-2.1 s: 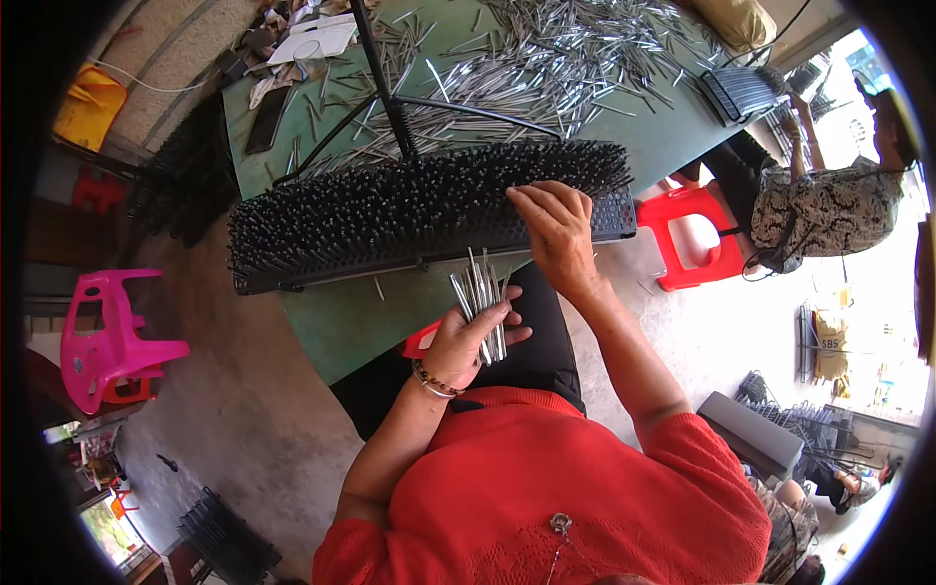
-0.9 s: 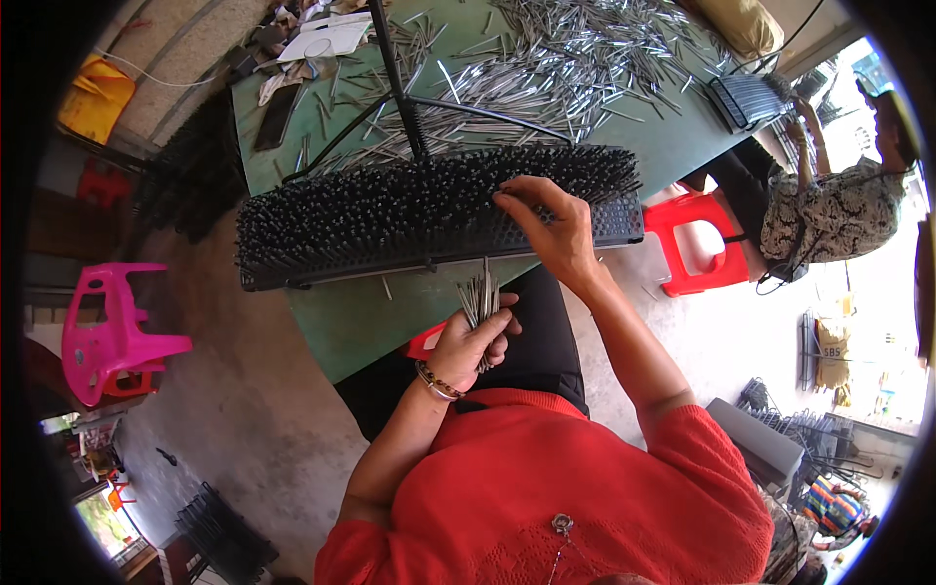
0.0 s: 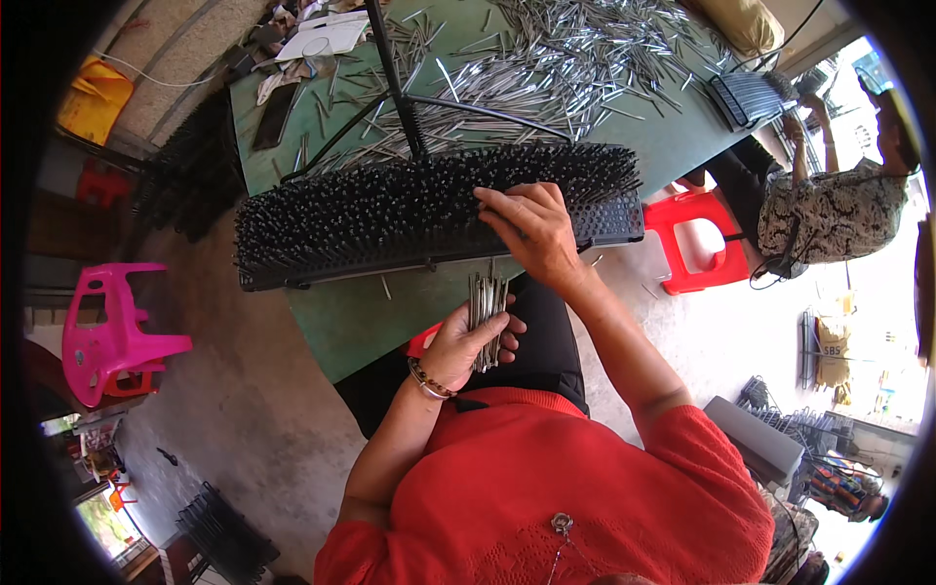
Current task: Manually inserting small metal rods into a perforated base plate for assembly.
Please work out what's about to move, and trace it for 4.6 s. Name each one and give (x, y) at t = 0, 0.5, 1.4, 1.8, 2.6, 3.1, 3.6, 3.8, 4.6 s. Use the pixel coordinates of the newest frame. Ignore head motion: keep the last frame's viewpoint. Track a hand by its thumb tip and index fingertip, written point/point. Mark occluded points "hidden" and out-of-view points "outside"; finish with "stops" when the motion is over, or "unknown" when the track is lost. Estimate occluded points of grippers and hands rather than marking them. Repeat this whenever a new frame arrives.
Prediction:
right hand: (489, 219)/(484, 196) (505, 259)/(506, 248) (529, 188)/(534, 181) (524, 191)/(528, 179) (526, 206)/(526, 195) (512, 213)/(511, 194) (514, 236)/(511, 211) (506, 273)/(514, 262) (555, 198)/(563, 185)

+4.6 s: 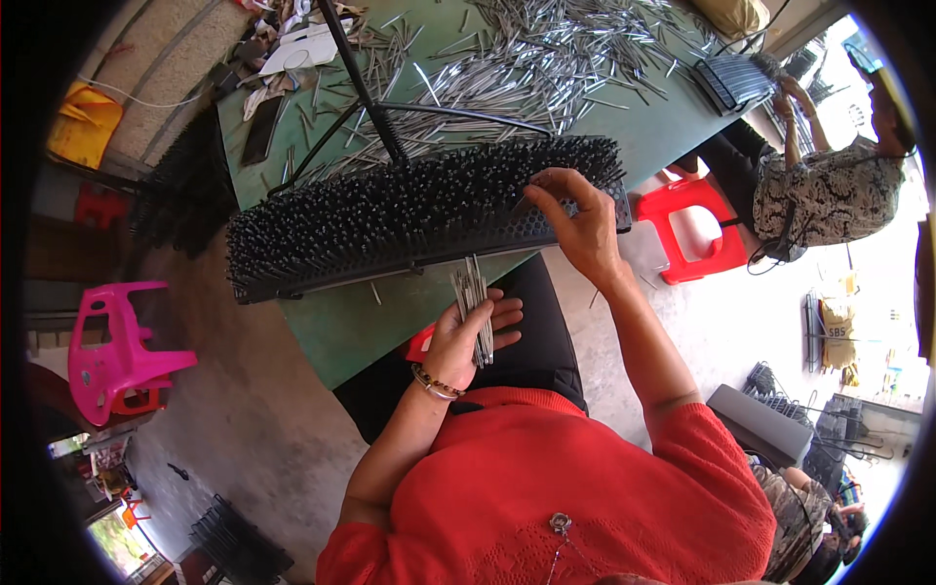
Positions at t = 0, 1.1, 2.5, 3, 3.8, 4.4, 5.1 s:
left hand: (487, 302)/(499, 293) (488, 307)/(498, 299) (491, 310)/(502, 302) (497, 311)/(508, 302) (500, 317)/(518, 307) (476, 308)/(493, 302) (474, 302)/(489, 297)
right hand: (534, 193)/(542, 180) (527, 209)/(524, 193) (527, 204)/(525, 188) (506, 225)/(499, 204) (495, 282)/(496, 290) (480, 209)/(481, 197) (484, 221)/(487, 205)

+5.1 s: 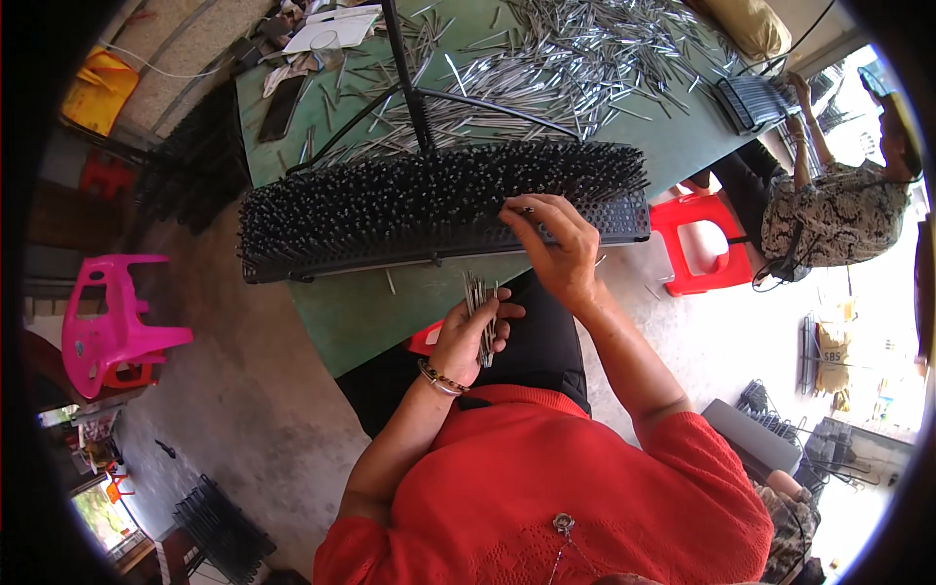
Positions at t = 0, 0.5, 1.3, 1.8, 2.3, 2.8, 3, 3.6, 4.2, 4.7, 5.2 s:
bundle of thin metal rods: (481, 316) (483, 317) (484, 317) (485, 317) (487, 317) (489, 319) (489, 319) (495, 318) (518, 310) (551, 290) (545, 292)
right hand: (513, 218)/(519, 202) (514, 230)/(512, 217) (507, 216)/(508, 201) (508, 216)/(509, 201) (505, 222)/(506, 209) (502, 225)/(503, 212) (499, 225)/(499, 210) (500, 239)/(473, 212) (531, 280)/(531, 289) (605, 196)/(603, 188) (571, 196)/(574, 178)

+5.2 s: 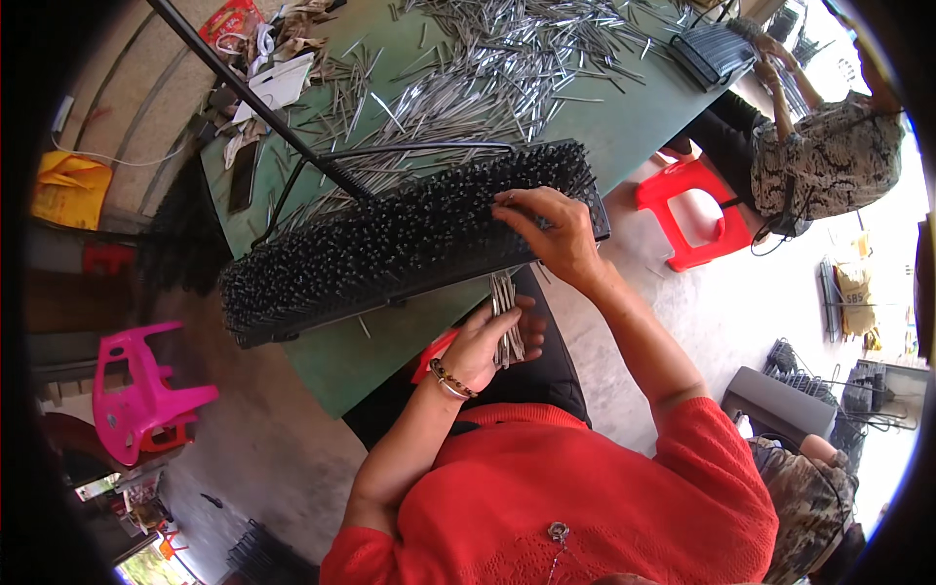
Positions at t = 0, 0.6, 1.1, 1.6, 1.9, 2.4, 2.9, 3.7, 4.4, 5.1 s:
bundle of thin metal rods: (506, 314) (501, 316) (507, 316) (498, 314) (499, 306) (503, 302) (503, 294) (517, 291) stops
right hand: (504, 216)/(504, 197) (503, 223)/(499, 188) (499, 233)/(494, 211) (521, 239)/(533, 225) (541, 253)/(539, 237) (516, 230)/(520, 226) (510, 227)/(510, 212) (524, 275)/(536, 278) (568, 188)/(562, 184) (533, 213)/(527, 188)

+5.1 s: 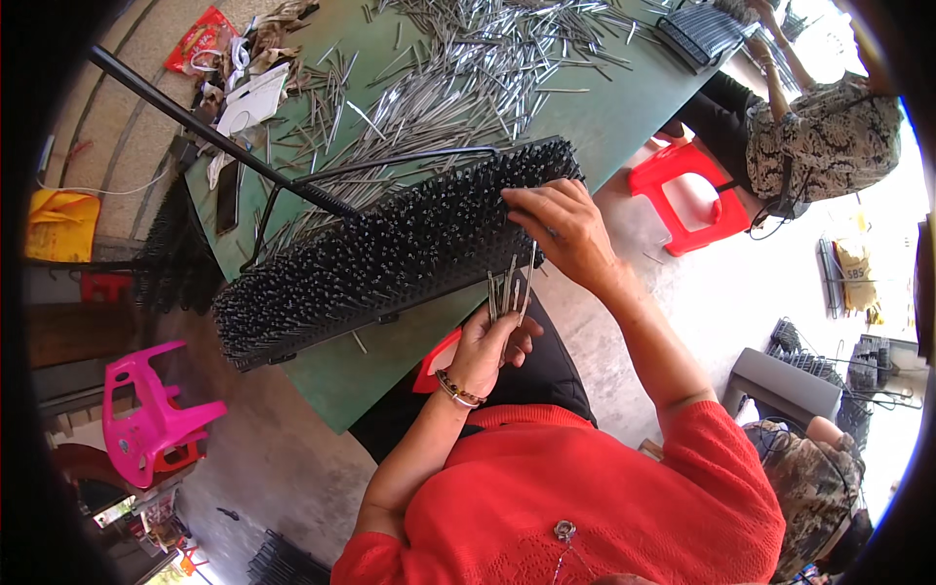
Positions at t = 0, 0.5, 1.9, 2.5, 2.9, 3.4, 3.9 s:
bundle of thin metal rods: (509, 297) (508, 298) (512, 311) stops
left hand: (514, 314)/(525, 303) (514, 314)/(526, 306) (518, 310)/(536, 299) (528, 317)/(543, 307) (527, 320)/(543, 308) (521, 306)/(541, 291) (520, 307)/(540, 298)
right hand: (520, 219)/(512, 194) (532, 216)/(524, 198) (558, 192)/(562, 182) (544, 210)/(540, 188) (545, 215)/(542, 193) (544, 201)/(539, 175) (542, 224)/(543, 204)

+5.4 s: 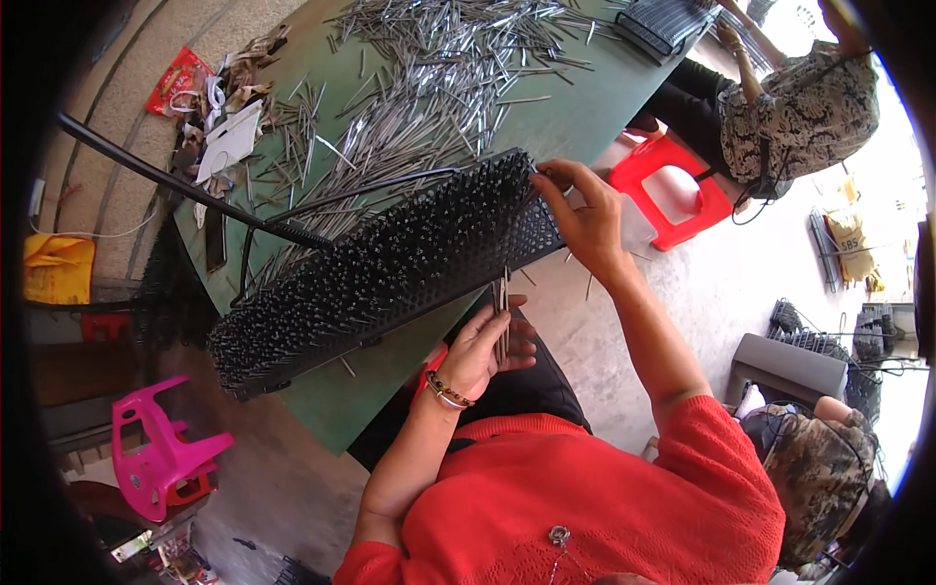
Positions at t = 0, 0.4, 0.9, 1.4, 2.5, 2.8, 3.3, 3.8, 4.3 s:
bundle of thin metal rods: (502, 314) (503, 315) (509, 316) (509, 311) (539, 198) (543, 196) hidden hidden hidden
left hand: (505, 315)/(523, 304) (506, 317)/(524, 307) (511, 320)/(530, 310) (511, 319)/(532, 314) (523, 332)/(531, 315) (523, 334)/(533, 317) unknown
right hand: (540, 183)/(546, 168) (525, 208)/(526, 193) (523, 213)/(522, 196) (522, 202)/(520, 183) (554, 186)/(551, 172) (558, 179)/(556, 166) (547, 195)/(547, 178) (548, 198)/(547, 174) (540, 188)/(552, 141)

